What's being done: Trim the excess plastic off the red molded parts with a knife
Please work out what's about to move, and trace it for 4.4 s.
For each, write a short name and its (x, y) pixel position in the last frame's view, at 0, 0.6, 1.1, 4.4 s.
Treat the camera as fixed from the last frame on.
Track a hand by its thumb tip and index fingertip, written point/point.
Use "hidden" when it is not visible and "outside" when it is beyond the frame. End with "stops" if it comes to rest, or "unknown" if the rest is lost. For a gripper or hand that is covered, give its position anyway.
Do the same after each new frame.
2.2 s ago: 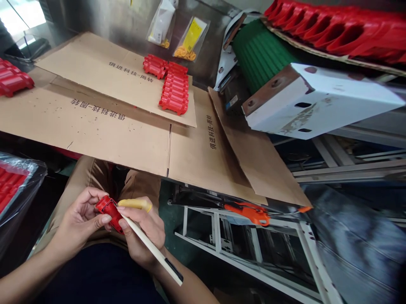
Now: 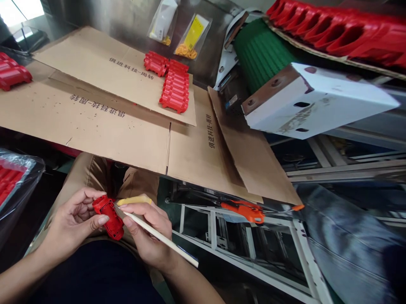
cream-handled utility knife: (159, 236) (144, 256) (185, 220) hidden
red molded plastic part: (108, 217) (103, 206) (101, 206) (23, 74)
left hand: (110, 212)/(105, 197) (109, 209)/(96, 195) (98, 194)/(103, 182) (37, 81)/outside
right hand: (122, 217)/(119, 211) (120, 219)/(114, 210) (148, 233)/(146, 242) unknown

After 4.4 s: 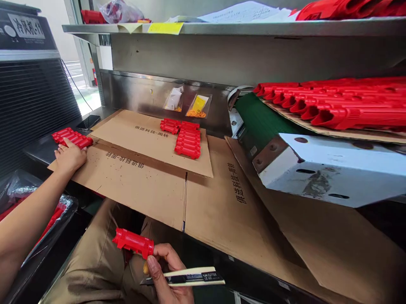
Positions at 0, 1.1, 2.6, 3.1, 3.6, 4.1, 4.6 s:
cream-handled utility knife: hidden (172, 302) outside outside outside outside outside
red molded plastic part: (84, 144) (88, 151) stops
red molded plastic part: hidden (127, 252) (116, 246) (115, 247) (116, 251) (116, 246) (112, 246)
left hand: (90, 146)/(71, 137) (118, 253)/(117, 245) (116, 238)/(118, 224) (116, 237)/(119, 224) (116, 239)/(121, 228) (116, 239)/(115, 226) (114, 253)/(104, 236)

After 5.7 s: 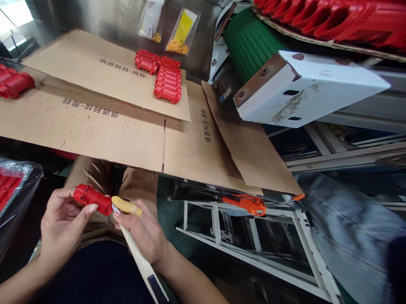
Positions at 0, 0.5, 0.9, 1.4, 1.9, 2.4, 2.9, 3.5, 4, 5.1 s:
cream-handled utility knife: (141, 262) (158, 230) (153, 241) (140, 262) (164, 215) (151, 250) (152, 253) (154, 267) (144, 247) (161, 204)
red molded plastic part: (93, 199) (97, 198) (96, 199) (98, 198) (98, 199) (95, 198) (95, 199) (98, 200) (102, 205) (105, 218)
left hand: (97, 202)/(83, 193) (97, 197)/(88, 187) (95, 201)/(85, 190) (100, 196)/(93, 187) (99, 197)/(93, 186) (95, 198)/(87, 191) (95, 200)/(86, 191) (99, 202)/(93, 195) (106, 208)/(102, 204) (105, 204)/(111, 192)
right hand: (121, 222)/(112, 216) (126, 215)/(123, 208) (121, 221)/(117, 213) (119, 225)/(107, 218) (139, 217)/(133, 212) (122, 224)/(117, 213) (122, 226)/(116, 216) (114, 241)/(107, 231) (116, 217)/(109, 209) (131, 197)/(126, 196)

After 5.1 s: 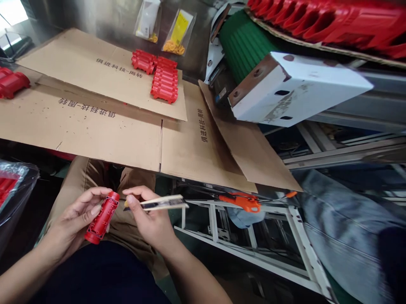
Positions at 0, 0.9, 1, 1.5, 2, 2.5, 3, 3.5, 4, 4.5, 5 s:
cream-handled utility knife: (159, 203) (152, 246) (152, 246) (150, 244) (152, 247) (146, 261) (142, 196) (156, 240) (145, 237) (144, 238) (149, 246)
red molded plastic part: (103, 218) (92, 203) (92, 203) (90, 203) (89, 204) (93, 198) (95, 201) (94, 197) (102, 209) stops
left hand: (103, 204)/(109, 192) (102, 203)/(99, 204) (102, 203)/(99, 202) (98, 206)/(99, 198) (97, 205)/(98, 199) (96, 196)/(90, 180) (101, 208)/(90, 184) (93, 197)/(88, 179) (105, 209)/(100, 193) stops
right hand: (129, 196)/(124, 196) (117, 223)/(110, 215) (116, 223)/(110, 215) (117, 224)/(111, 216) (121, 223)/(115, 218) (119, 223)/(110, 219) (129, 192)/(124, 191) (131, 249)/(122, 243) (116, 217)/(109, 208) (115, 219)/(108, 208) (118, 218)/(112, 210)

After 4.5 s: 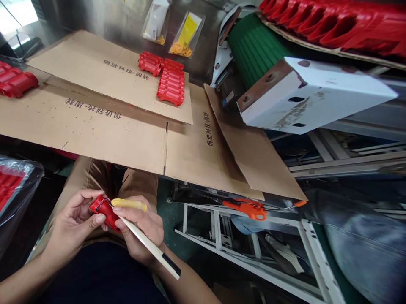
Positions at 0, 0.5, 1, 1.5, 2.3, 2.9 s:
cream-handled utility knife: (147, 243) (152, 251) (160, 232) (161, 229) (157, 226) (159, 251)
red molded plastic part: (105, 211) (106, 211) (109, 219) (108, 220) (106, 214) (105, 215)
right hand: (118, 222)/(111, 211) (121, 221)/(116, 213) (124, 216)/(119, 210) (126, 214)/(120, 211) (121, 210)/(114, 206) (124, 214)/(119, 219)

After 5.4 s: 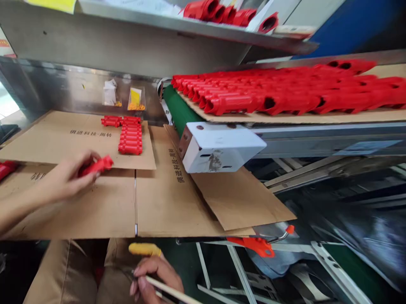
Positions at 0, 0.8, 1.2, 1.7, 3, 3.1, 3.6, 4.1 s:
cream-handled utility knife: (166, 290) outside outside outside outside outside outside outside
red molded plastic part: (96, 167) outside outside outside outside outside outside outside
left hand: (102, 173)/(104, 165) (49, 297)/outside outside/(53, 294) (57, 281)/(62, 280) (51, 292)/(63, 267) (52, 291)/(63, 267) (56, 291)/(65, 269) outside
right hand: (139, 274)/(132, 275) (92, 298)/outside (93, 297)/outside outside outside outside outside outside

